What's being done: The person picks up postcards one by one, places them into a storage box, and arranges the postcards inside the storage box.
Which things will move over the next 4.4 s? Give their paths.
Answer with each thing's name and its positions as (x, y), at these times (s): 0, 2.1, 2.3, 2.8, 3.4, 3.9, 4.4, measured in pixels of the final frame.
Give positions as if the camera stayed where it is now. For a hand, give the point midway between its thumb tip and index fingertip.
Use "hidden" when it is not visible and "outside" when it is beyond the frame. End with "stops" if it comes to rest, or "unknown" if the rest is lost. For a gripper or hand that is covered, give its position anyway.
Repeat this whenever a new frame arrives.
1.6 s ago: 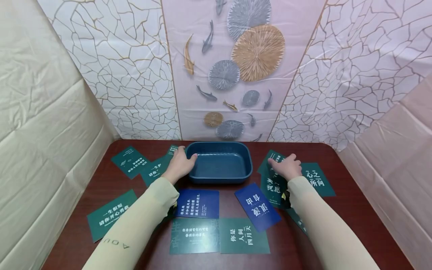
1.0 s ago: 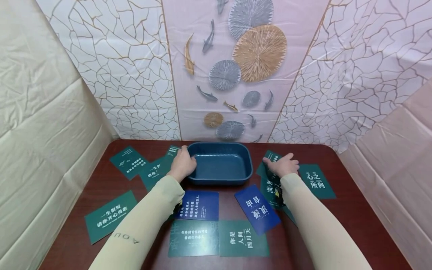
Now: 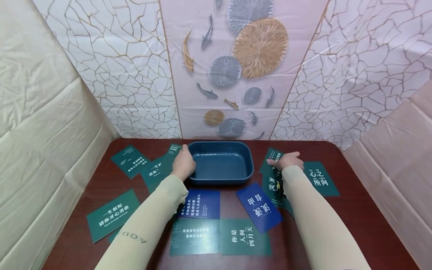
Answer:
green postcard with two lines of small text: (275, 164) hidden (279, 147) (257, 142) (235, 149) (227, 161) (225, 162)

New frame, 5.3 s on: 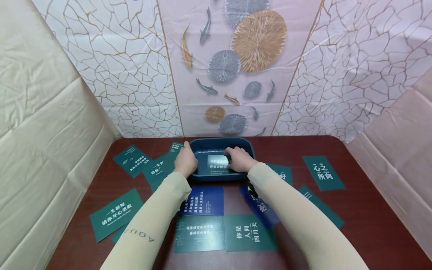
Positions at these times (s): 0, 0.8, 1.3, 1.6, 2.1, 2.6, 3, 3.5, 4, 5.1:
green postcard reading 心之所向: (323, 173) (323, 173) (323, 173) (323, 173) (323, 173) (323, 173) (317, 174) (317, 173) (320, 172) (316, 165)
right hand: (229, 160) (227, 163) (228, 161) (235, 147) (286, 144) (321, 163) (327, 167) (329, 167) (330, 166) (330, 154)

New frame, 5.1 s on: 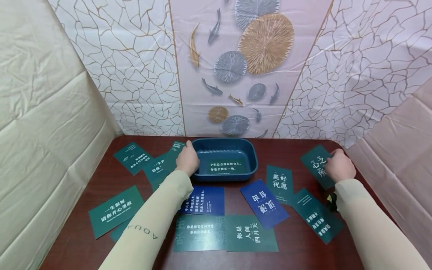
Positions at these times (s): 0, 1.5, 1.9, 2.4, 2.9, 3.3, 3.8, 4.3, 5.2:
green postcard reading 心之所向: (322, 167) (255, 136) (233, 145) (232, 150) (231, 153) (229, 155) (226, 159) (225, 163) (224, 165)
right hand: (331, 158) (268, 126) (243, 134) (240, 140) (237, 143) (234, 147) (230, 152) (229, 156) (226, 159)

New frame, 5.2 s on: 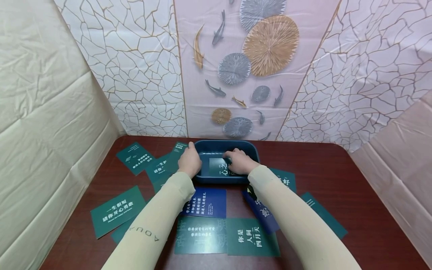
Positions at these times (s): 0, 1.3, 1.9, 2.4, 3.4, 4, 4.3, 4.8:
green postcard reading 美好祝愿: (287, 180) (287, 180) (287, 180) (287, 180) (287, 180) (299, 188) (301, 189) (294, 187)
right hand: (229, 161) (231, 163) (234, 154) (273, 153) (290, 176) stops

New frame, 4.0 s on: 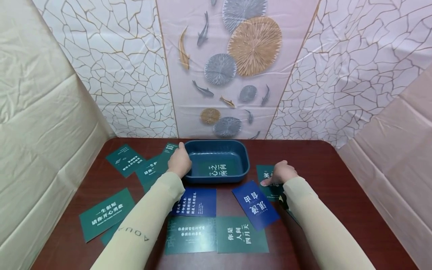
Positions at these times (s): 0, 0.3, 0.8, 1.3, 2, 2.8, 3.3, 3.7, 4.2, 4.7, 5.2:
green postcard reading 美好祝愿: (271, 184) (273, 184) (269, 183) (270, 178) (267, 169) (275, 158) (271, 146) (268, 142) (260, 140) (250, 140) (235, 141)
right hand: (278, 172) (277, 173) (277, 174) (279, 170) (279, 160) (290, 145) (288, 134) (286, 132) (278, 130) (267, 131) (251, 135)

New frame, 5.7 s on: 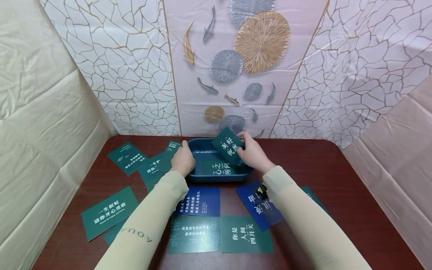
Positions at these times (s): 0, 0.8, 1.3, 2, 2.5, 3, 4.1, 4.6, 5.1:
green postcard reading 美好祝愿: (231, 147) (225, 154) (224, 156) (220, 161) (220, 164) (220, 166) stops
right hand: (242, 141) (232, 147) (231, 147) (226, 153) (226, 157) (226, 159) (227, 162) (229, 156) (241, 151)

